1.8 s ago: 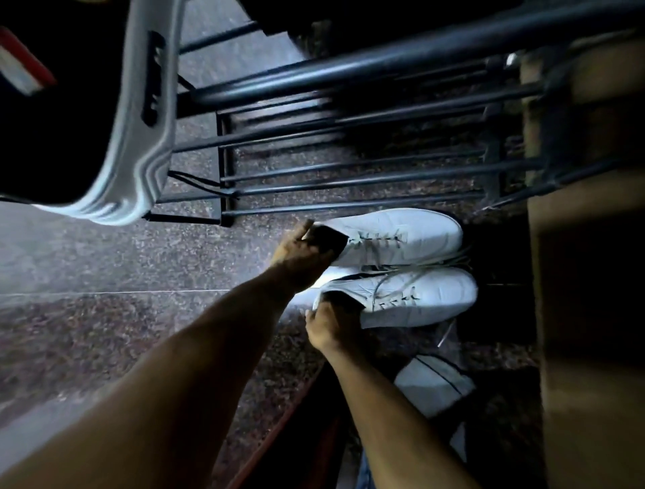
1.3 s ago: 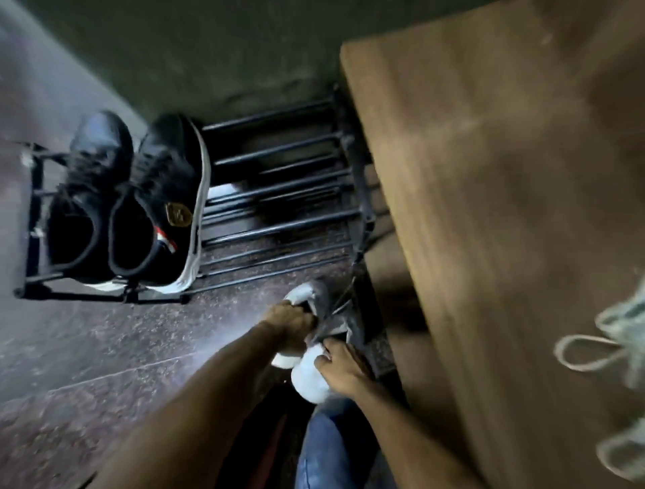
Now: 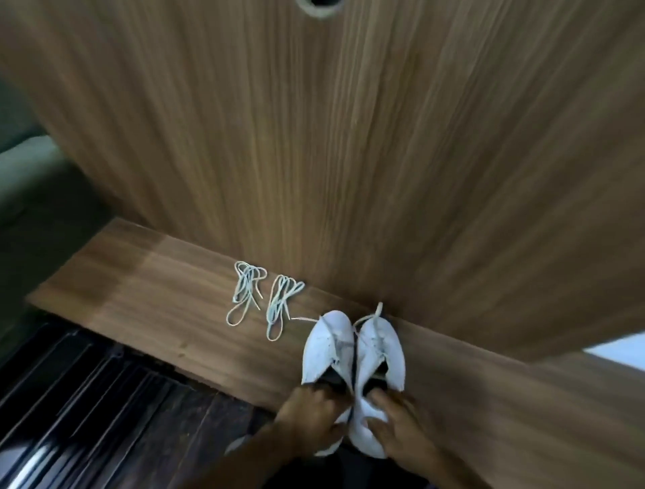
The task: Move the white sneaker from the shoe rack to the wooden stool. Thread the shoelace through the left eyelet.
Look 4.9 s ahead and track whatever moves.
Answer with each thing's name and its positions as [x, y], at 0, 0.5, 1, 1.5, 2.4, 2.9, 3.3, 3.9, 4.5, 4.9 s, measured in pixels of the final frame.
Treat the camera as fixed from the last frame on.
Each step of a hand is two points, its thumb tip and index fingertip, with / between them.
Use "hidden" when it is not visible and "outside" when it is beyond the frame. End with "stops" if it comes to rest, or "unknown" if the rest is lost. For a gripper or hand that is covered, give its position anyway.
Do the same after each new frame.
white sneaker: [328, 368] [323, 388] outside outside [312, 469] outside outside outside outside [329, 483]
white sneaker: [379, 373] [349, 410] outside outside outside stops
white shoelace: [331, 348] [330, 354] [331, 367] [325, 367] [324, 359] [326, 370] [331, 365] [355, 320] [312, 334] [334, 354]
left hand: [341, 437]/[341, 416] [338, 433]/[340, 414] [339, 442]/[335, 422] [336, 449]/[337, 419] [306, 387]/[321, 366] [320, 379]/[324, 382] [299, 358]/[306, 351] [335, 332]/[341, 301] [319, 274]/[325, 263] [322, 366]/[311, 332]
right hand: [362, 425]/[366, 409] [352, 433]/[358, 439] [365, 444]/[369, 440] [366, 438]/[373, 421] [338, 392]/[333, 370] [334, 393]/[325, 384] [367, 351]/[364, 355] [399, 321]/[398, 312] [383, 355]/[379, 344] [353, 398]/[353, 376]

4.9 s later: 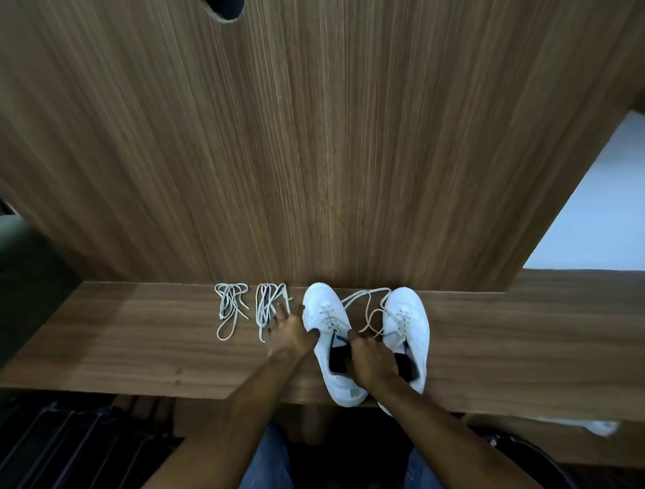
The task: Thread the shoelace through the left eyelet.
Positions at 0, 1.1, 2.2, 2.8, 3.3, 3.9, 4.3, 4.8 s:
white sneaker: [333, 343] [325, 357] [346, 363] [342, 363] [336, 361] stops
white shoelace: [328, 321] [328, 321] [303, 327] [301, 329] [315, 327] [334, 339] [327, 340] [316, 324]
left hand: [319, 332]/[302, 310] [316, 369]/[314, 356] [331, 336]/[325, 334] [338, 344]/[335, 335] [297, 313]/[299, 314] [326, 334]/[324, 336] [314, 327]/[306, 320] [295, 316]/[294, 312]
right hand: [356, 352]/[351, 336] [356, 376]/[358, 357] [354, 354]/[356, 361] stops

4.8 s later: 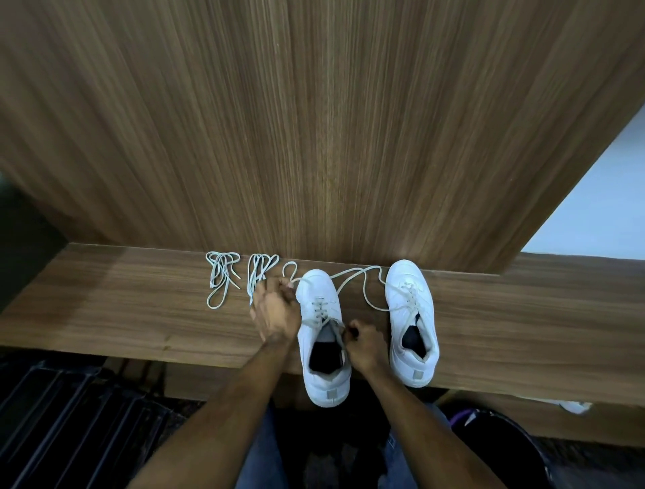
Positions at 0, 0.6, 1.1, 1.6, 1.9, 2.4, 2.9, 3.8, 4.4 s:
white shoelace: [307, 297] [277, 314] [276, 311] [275, 310] [280, 314] stops
left hand: [286, 288]/[286, 284] [308, 337]/[300, 344] [311, 333]/[300, 345] [311, 335]/[301, 344] [311, 336]/[298, 343] [310, 336]/[297, 345] [307, 337]/[297, 347] [311, 335]/[299, 345] [313, 335]/[299, 343]
right hand: [346, 331]/[346, 336] [329, 334]/[320, 320] [339, 315]/[341, 311] [322, 330]/[324, 329] [353, 298]/[357, 295] [328, 302]/[327, 310] [319, 338]/[323, 331] [320, 334]/[324, 327] [322, 337]/[334, 329]

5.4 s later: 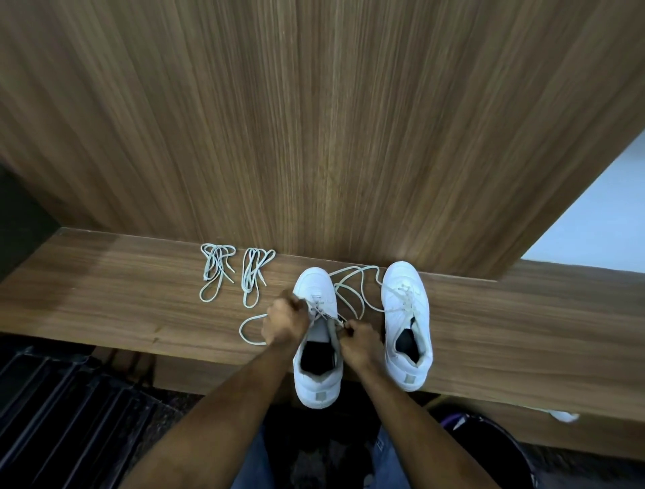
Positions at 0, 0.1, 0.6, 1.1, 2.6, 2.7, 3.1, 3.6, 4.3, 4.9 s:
white shoelace: [312, 311] [311, 314] [273, 314] [302, 306] [309, 289] [299, 286] [271, 303] [271, 304] [277, 302] [279, 297]
left hand: [305, 303]/[301, 307] [299, 312]/[296, 312] [320, 318]/[321, 308] [270, 292]/[270, 291] [290, 267]/[293, 269] [273, 250]/[275, 253] [317, 324]/[304, 315] [304, 329]/[298, 332] [303, 330]/[291, 332] [305, 329]/[291, 336]
right hand: [340, 327]/[339, 327] [341, 327]/[339, 326] [338, 324]/[342, 331] [340, 328]/[339, 333] [342, 328]/[341, 329] [342, 328]/[341, 331] [338, 331]/[339, 332] [317, 321]/[313, 302] [314, 321]/[319, 312] [319, 320]/[316, 310]

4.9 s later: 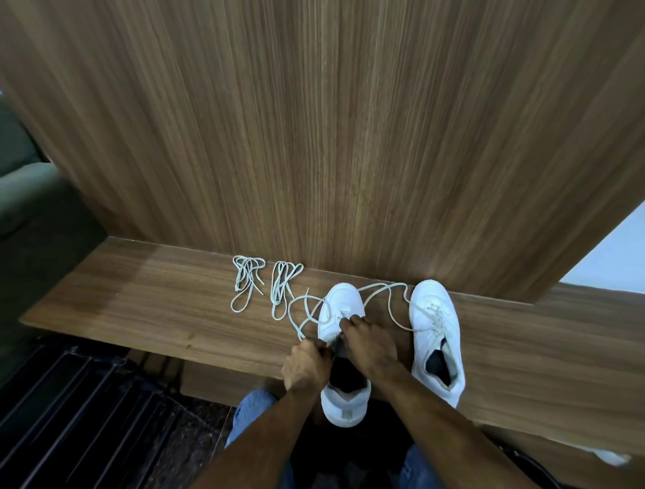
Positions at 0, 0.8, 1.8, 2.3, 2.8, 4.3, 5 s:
white shoelace: [309, 311] [307, 311] [310, 315] [313, 303] [335, 316] [333, 319] [319, 304]
left hand: [333, 344]/[319, 350] [336, 342]/[323, 349] [332, 346]/[327, 355] [347, 328]/[348, 315] [343, 322]/[348, 315] [319, 289]/[309, 275] [301, 258]/[304, 261]
right hand: [348, 336]/[345, 325] [351, 358]/[352, 344] [370, 346]/[365, 338] [369, 339]/[368, 344] [369, 343]/[368, 342] stops

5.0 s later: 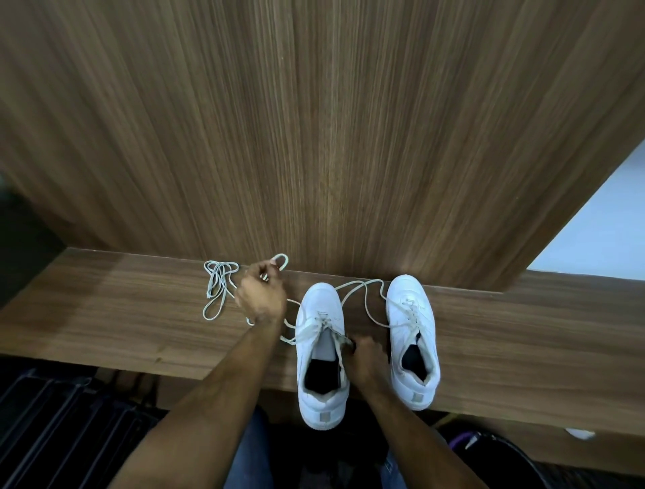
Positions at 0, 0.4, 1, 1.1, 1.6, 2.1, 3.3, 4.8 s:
left hand: [271, 262]/[274, 264] [319, 348]/[309, 340] [308, 343]/[297, 347] [308, 343]/[296, 347] [309, 344]/[299, 343] [308, 344]/[296, 346] [307, 342]/[293, 349] [307, 341]/[296, 345]
right hand: [346, 344]/[344, 345] [346, 348]/[344, 342] [323, 324]/[324, 319] [343, 313]/[344, 318] [323, 334]/[321, 319] [366, 297]/[369, 296] [326, 333]/[324, 322] [322, 351]/[331, 345]

